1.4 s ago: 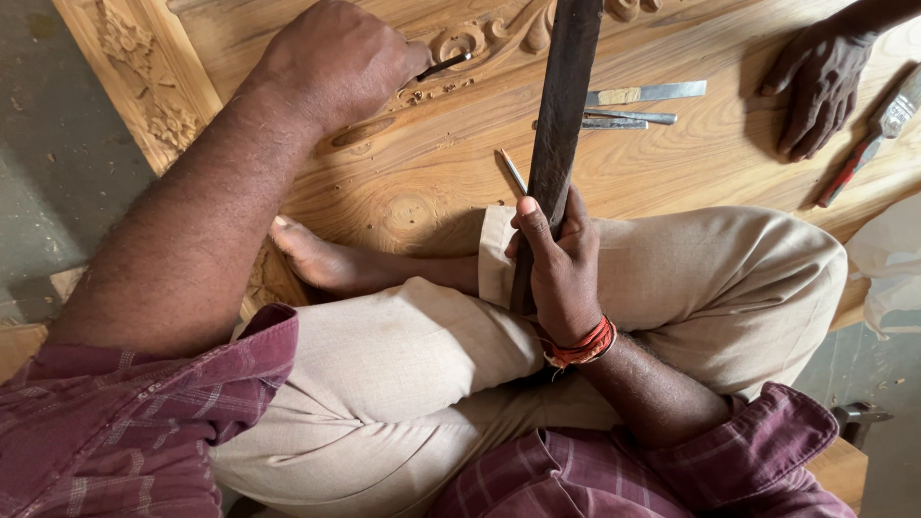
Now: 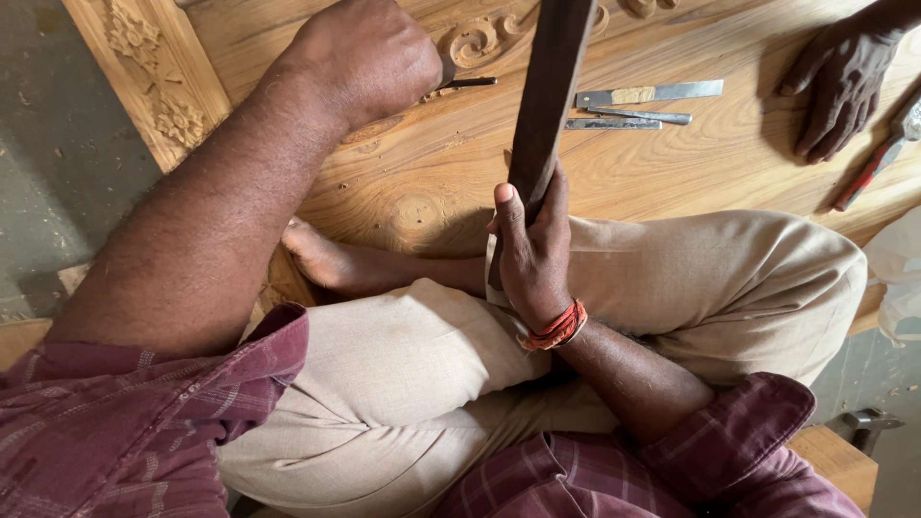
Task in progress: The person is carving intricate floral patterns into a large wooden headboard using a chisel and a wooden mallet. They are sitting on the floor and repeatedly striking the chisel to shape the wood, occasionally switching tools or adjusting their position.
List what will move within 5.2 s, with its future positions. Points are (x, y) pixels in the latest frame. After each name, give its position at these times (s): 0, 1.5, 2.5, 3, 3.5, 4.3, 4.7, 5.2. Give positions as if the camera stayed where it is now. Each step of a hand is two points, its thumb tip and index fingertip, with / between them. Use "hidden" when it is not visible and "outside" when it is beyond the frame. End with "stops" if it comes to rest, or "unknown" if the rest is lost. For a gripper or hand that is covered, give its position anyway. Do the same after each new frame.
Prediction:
dark wooden mallet stick: (544, 101) (534, 100) (535, 95) (522, 96) (505, 96) (518, 100) (491, 100) (465, 100)
thin metal carving chisel: (463, 82) (452, 65) (443, 53) (435, 46) (427, 44) (408, 44) (400, 49) (368, 58)
left hand: (380, 77)/(394, 89) (371, 72)/(375, 73) (366, 71)/(372, 74) (374, 74)/(389, 61) (368, 76)/(374, 71) (364, 87)/(369, 70) (358, 86)/(352, 74) (362, 66)/(343, 68)
right hand: (502, 187)/(522, 151) (503, 170)/(522, 135) (506, 164)/(526, 127) (505, 160)/(522, 124) (502, 164)/(523, 120) (498, 165)/(522, 115) (496, 174)/(520, 112) (489, 185)/(521, 107)

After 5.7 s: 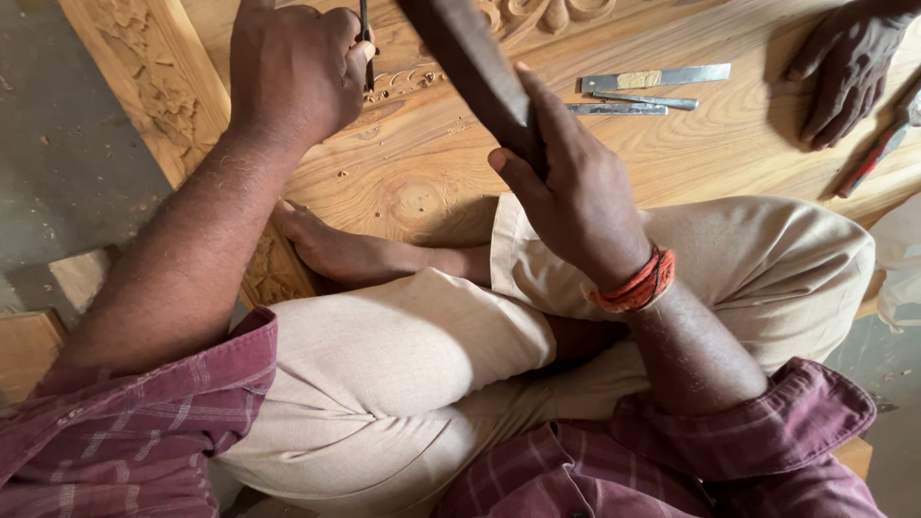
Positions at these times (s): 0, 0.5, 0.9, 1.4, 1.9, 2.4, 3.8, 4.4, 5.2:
dark wooden mallet stick: (482, 79) (457, 85) (423, 86) (467, 88) (817, 161) (667, 146) hidden (717, 152) (717, 152)
thin metal carving chisel: (367, 40) (356, 46) (363, 82) (336, 79) (318, 150) (403, 155) (478, 136) stops
red-handled paintbrush: (886, 141) (886, 141) (886, 141) (886, 141) (886, 141) (886, 141) outside (434, 85) (398, 71)
left hand: (356, 53)/(339, 54) (342, 63)/(340, 73) (344, 72)/(340, 84) (353, 81)/(352, 86) (328, 150)/(319, 129) (378, 186)/(375, 169) outside outside outside
right hand: (494, 161)/(527, 67) (484, 167)/(514, 68) (483, 179)/(504, 74) (531, 188)/(555, 85) outside/(908, 192) (770, 284)/(789, 256) outside (397, 56)/(409, 56) (354, 43)/(339, 31)

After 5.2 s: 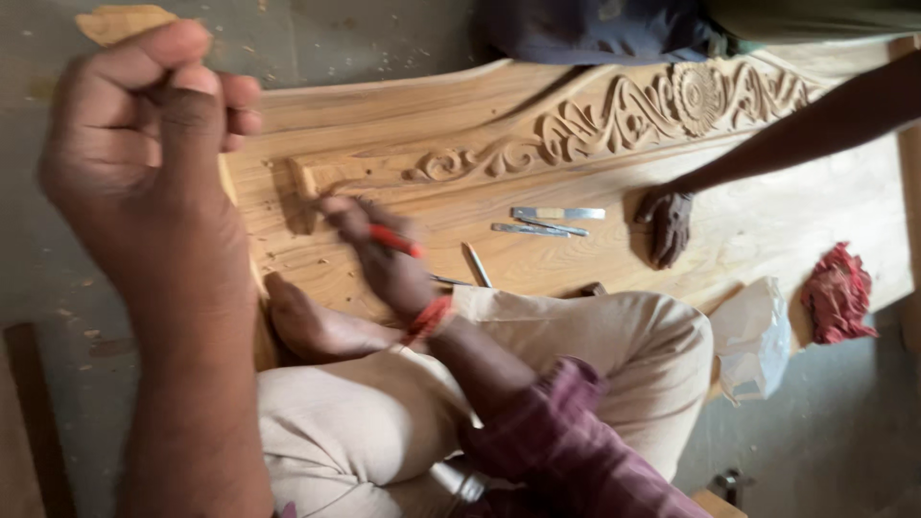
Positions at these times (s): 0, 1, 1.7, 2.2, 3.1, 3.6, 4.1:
thin metal carving chisel: (449, 282) (449, 282) (449, 282) (449, 282) (449, 282) (449, 282) (528, 331)
red-handled paintbrush: (371, 230) (364, 190) (357, 198) (448, 188) (518, 168) (712, 273) (685, 290)
left hand: (197, 65)/(198, 43) (174, 55)/(188, 74) (192, 70)/(204, 62) (189, 67)/(197, 49) (209, 84)/(210, 64) (395, 255)/(403, 245) (422, 271)/(421, 264)
right hand: (342, 209)/(326, 198) (343, 190)/(332, 178) (340, 211)/(332, 204) (448, 205)/(432, 194) (507, 178)/(499, 176) (703, 261)/(713, 257) (657, 291)/(674, 279)

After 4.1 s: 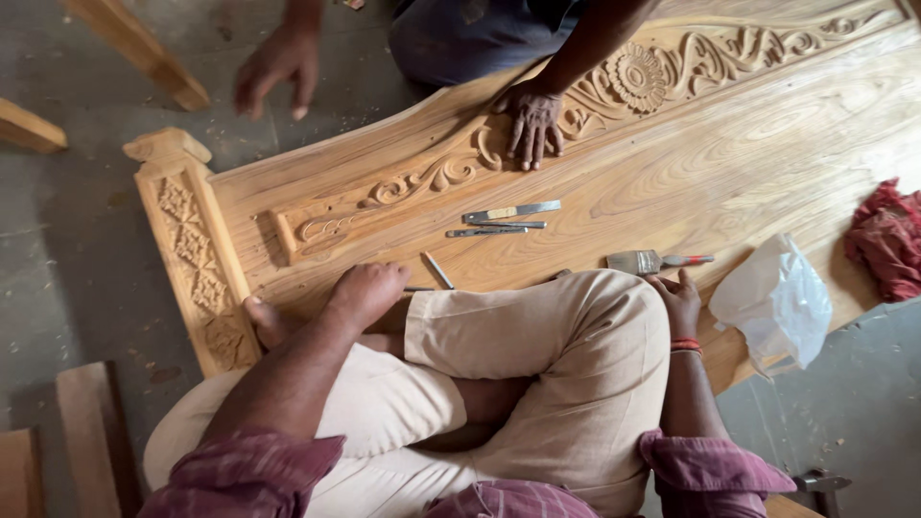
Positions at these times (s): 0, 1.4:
thin metal carving chisel: (410, 289) (400, 259)
right hand: (651, 275)/(669, 261) (665, 360)/(658, 349)

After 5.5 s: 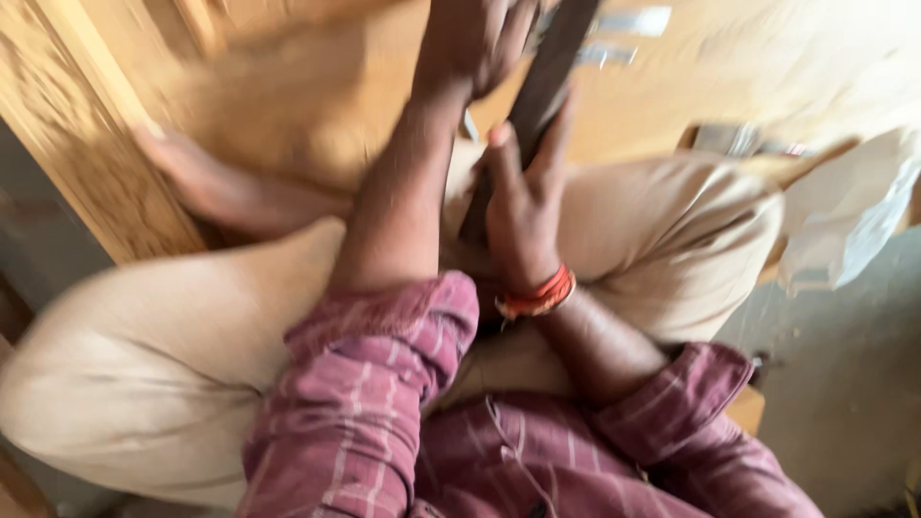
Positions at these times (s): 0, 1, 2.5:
dark wooden mallet stick: (535, 101) (591, 89) (576, 85)
left hand: (532, 23)/(522, 31) (540, 5)/(529, 16) outside/(519, 15)
right hand: (501, 133)/(569, 80) (531, 139)/(604, 98) (516, 139)/(588, 98)

